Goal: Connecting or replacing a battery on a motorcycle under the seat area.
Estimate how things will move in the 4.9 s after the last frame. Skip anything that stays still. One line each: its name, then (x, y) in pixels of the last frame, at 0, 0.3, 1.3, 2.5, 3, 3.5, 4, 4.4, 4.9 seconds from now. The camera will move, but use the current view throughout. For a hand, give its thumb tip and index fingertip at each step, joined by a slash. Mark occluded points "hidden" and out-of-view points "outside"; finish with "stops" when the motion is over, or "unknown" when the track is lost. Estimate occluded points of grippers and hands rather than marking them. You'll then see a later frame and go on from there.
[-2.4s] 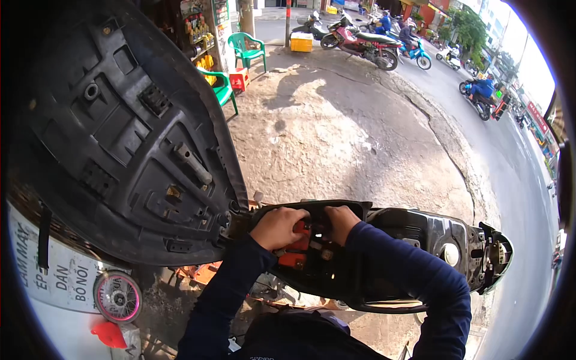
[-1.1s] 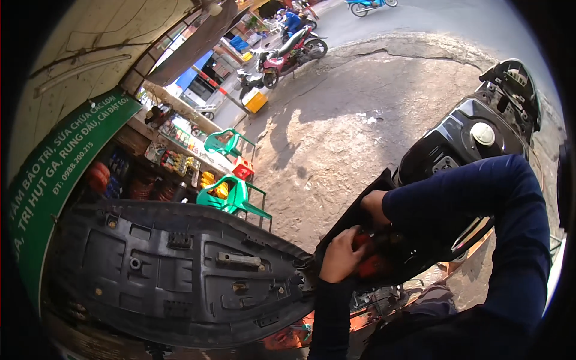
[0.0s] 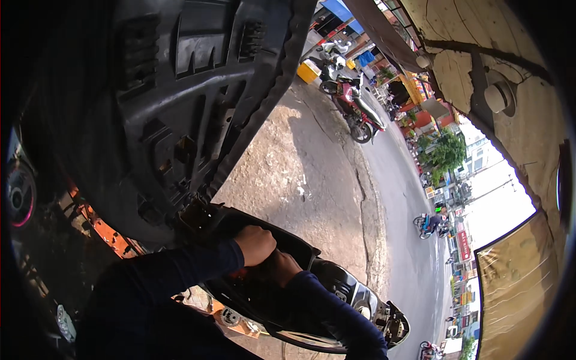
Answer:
orange motorcycle battery: (239, 270) (235, 273) (243, 256) (263, 268) (270, 275) (270, 275) (242, 258) stops
wire harness with white plugs: hidden hidden (252, 254) (264, 253) (270, 248) (258, 272) (253, 274) (261, 280) hidden
left hand: (266, 247)/(262, 248) (258, 247)/(259, 242) (239, 254)/(255, 234) (250, 256)/(268, 240) (269, 252)/(274, 246) (249, 255)/(262, 251) (233, 245)/(237, 239) (145, 308)/(145, 306) (144, 333)/(145, 334)
right hand: (258, 271)/(260, 256) (257, 261)/(260, 258) (255, 263)/(261, 262) (302, 273)/(307, 261) (379, 325)/(382, 316) (386, 319)/(393, 310) (260, 273)/(252, 265) (273, 277)/(271, 269) (256, 263)/(244, 256)

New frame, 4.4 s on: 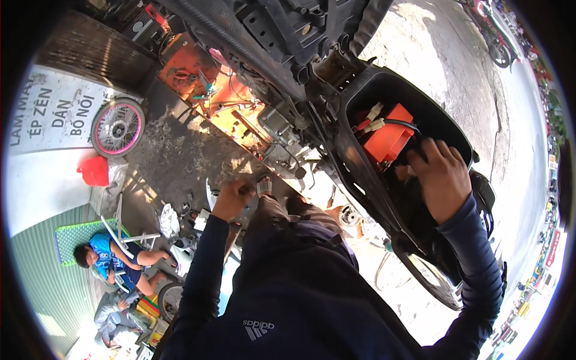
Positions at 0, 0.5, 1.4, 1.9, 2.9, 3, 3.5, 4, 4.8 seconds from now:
black ignition module box: hidden hidden hidden hidden (419, 260) (447, 253) (480, 200) (448, 143) (432, 141)
wire harness with white plugs: (404, 171) hidden hidden hidden (432, 189) (416, 172) (419, 144) (417, 153) (429, 167)
left hand: (254, 193)/(254, 190) (249, 222)/(250, 222) (197, 232)/(198, 232) (189, 226)/(188, 227) (386, 228)/(400, 214) (397, 168)/(415, 159) (410, 150)/(418, 145) (410, 152)/(425, 148) (430, 109)/(421, 135)
right hand: (419, 171)/(418, 159) (398, 151)/(386, 138) (262, 109)/(259, 107) (275, 97)/(273, 93) (408, 274)/(435, 241) (433, 273)/(456, 237) (471, 225)/(488, 175) (453, 161)/(445, 130) (445, 149)/(443, 131)

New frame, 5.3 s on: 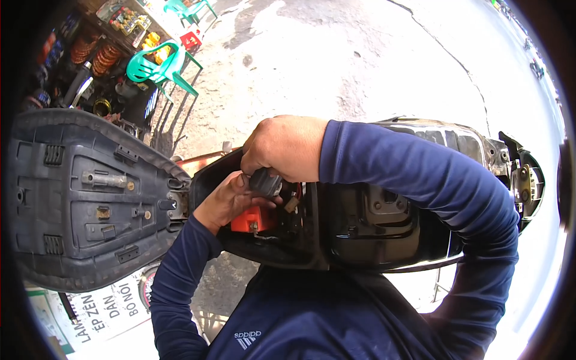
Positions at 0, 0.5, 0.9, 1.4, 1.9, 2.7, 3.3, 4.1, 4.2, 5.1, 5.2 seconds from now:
orange motorcycle battery: (252, 219) (252, 219) (252, 219) (252, 219) (252, 219) (246, 202) (244, 188) (241, 192) stops
black ignition module box: (265, 183) (260, 186) (259, 185) (261, 187) (268, 195) (266, 204) (268, 215) (267, 208) (253, 194) (263, 220) (257, 216)
wire harness with white plugs: (289, 202) (288, 200) (291, 199) (292, 198) (291, 202) (289, 205) (287, 207) (272, 190) (269, 187) hidden hidden
left hand: (237, 178)/(275, 175) (235, 179)/(274, 176) (232, 178)/(273, 175) (242, 179)/(274, 173) (265, 193)/(277, 173) (269, 230)/(253, 177) (261, 232)/(269, 197) (258, 229)/(265, 196) (245, 215)/(254, 177) (264, 244)/(269, 209) (259, 242)/(260, 206)
right hand: (278, 168)/(258, 170) (271, 176)/(255, 177) (271, 175)/(252, 174) (274, 176)/(257, 176) (275, 181)/(252, 185) (281, 199)/(261, 192) (309, 200)/(311, 199) (306, 192)/(309, 189) (304, 186)/(306, 186) (315, 201)/(314, 197) (309, 198)/(301, 192)

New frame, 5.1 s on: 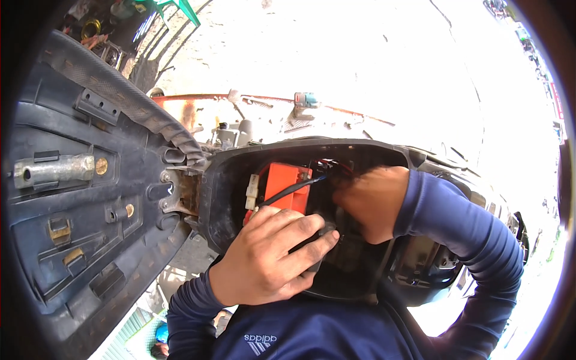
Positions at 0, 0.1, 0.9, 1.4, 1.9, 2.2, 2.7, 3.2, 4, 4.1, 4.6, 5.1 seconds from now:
orange motorcycle battery: (286, 189) (286, 189) (286, 189) (286, 189) (286, 189) (286, 189) (286, 189) (290, 184) (294, 215) (295, 213) (284, 201) (295, 216)
black ignition module box: (317, 241) (315, 239) (303, 212) (316, 233) (311, 231) (312, 234) hidden hidden hidden hidden hidden hidden
wire harness with white plugs: hidden hidden (327, 209) hidden hidden hidden (337, 203) (362, 177) (325, 195) (326, 187) (320, 182) (321, 183)
left hand: (307, 266)/(336, 237) (305, 266)/(331, 236) (285, 233)/(302, 180) (304, 254)/(327, 214) (295, 250)/(314, 225) (292, 256)/(313, 228) (280, 251)/(279, 227) (285, 215)/(288, 202) (299, 167)/(293, 162) (293, 164)/(291, 159) (258, 173)/(253, 175) (297, 189)/(308, 166)
right hand: (367, 219)/(360, 209) (363, 215)/(348, 200) (347, 198)/(336, 191) (350, 211)/(342, 205) (348, 212)/(345, 200) (352, 201)/(345, 197) (349, 217)/(343, 202) (377, 190)/(363, 175) (333, 200)/(332, 187) (331, 195)/(333, 181) (322, 188)/(333, 175) (328, 188)/(333, 179)

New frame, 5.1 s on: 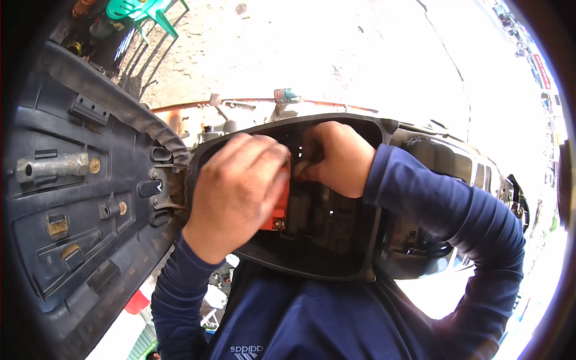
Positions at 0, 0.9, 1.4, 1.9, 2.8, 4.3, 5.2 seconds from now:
orange motorcycle battery: (277, 198) (276, 208) (274, 201) (271, 199) (265, 210) (271, 188) (271, 197)
left hand: (276, 172)/(283, 148) (287, 177)/(297, 164) (286, 188)/(294, 177) (283, 183)/(290, 175) (284, 179)/(287, 176) (230, 242)/(241, 221) (288, 257)/(251, 201)
right hand: (308, 171)/(313, 162) (328, 170)/(327, 166) (293, 164)/(293, 158) (316, 175)/(313, 172) (302, 163)/(295, 157) (311, 208)/(281, 200) (279, 184)/(263, 159)

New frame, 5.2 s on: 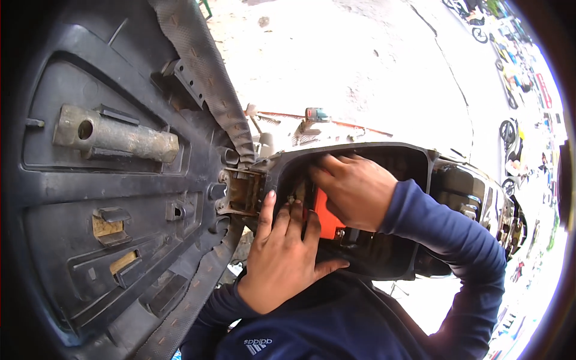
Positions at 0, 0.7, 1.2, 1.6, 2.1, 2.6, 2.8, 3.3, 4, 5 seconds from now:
orange motorcycle battery: (329, 209) (340, 199) (328, 203) stops
battery lead with white fuse holder: (298, 193) (295, 202) (293, 208) (293, 208) (293, 208) (293, 208) (293, 208) (293, 208) (324, 186) (341, 184)
left hand: (344, 262)/(313, 211) (358, 208)/(328, 154) (260, 273)/(240, 263) (231, 252)/(181, 236) (212, 238)/(202, 233) (211, 259)/(200, 241) (212, 259)/(199, 235) (227, 249)/(187, 232) (218, 250)/(188, 234) (208, 257)/(188, 233)
right hand: (338, 198)/(323, 174) (457, 270)/(463, 261) (429, 284)/(434, 282) (370, 233)/(371, 230) (387, 249)/(387, 247) (387, 245)/(388, 243) (387, 247)/(387, 244) (389, 249)/(389, 245) (364, 200)/(350, 192) (385, 210)/(372, 196)

